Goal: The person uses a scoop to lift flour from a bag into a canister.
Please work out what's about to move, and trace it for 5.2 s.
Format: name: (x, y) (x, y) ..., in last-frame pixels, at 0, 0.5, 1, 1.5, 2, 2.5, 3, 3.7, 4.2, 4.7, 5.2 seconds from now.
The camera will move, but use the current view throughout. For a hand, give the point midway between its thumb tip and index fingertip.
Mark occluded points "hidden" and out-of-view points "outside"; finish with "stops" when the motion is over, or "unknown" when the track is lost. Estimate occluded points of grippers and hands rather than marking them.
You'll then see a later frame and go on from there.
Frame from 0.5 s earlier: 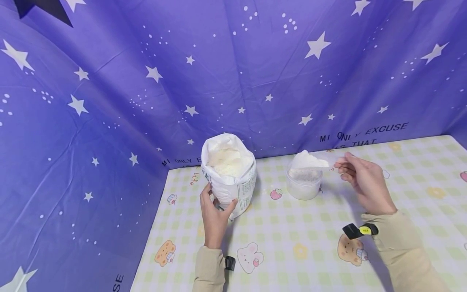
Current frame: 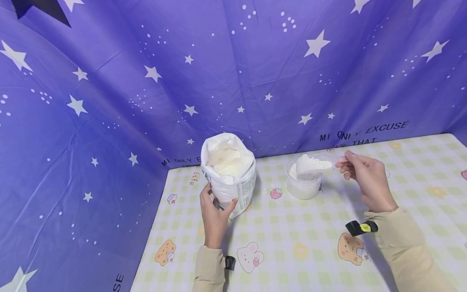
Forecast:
translucent plastic scoop: (318, 165) (317, 166) (318, 166) (317, 165) (319, 161) (322, 158) (324, 156) (320, 160) (310, 168) (298, 174) (286, 188)
right hand: (348, 157) (344, 153) (342, 151) (340, 150) (339, 149) (339, 147) (343, 144) (347, 151) (337, 161) (325, 173) (309, 188)

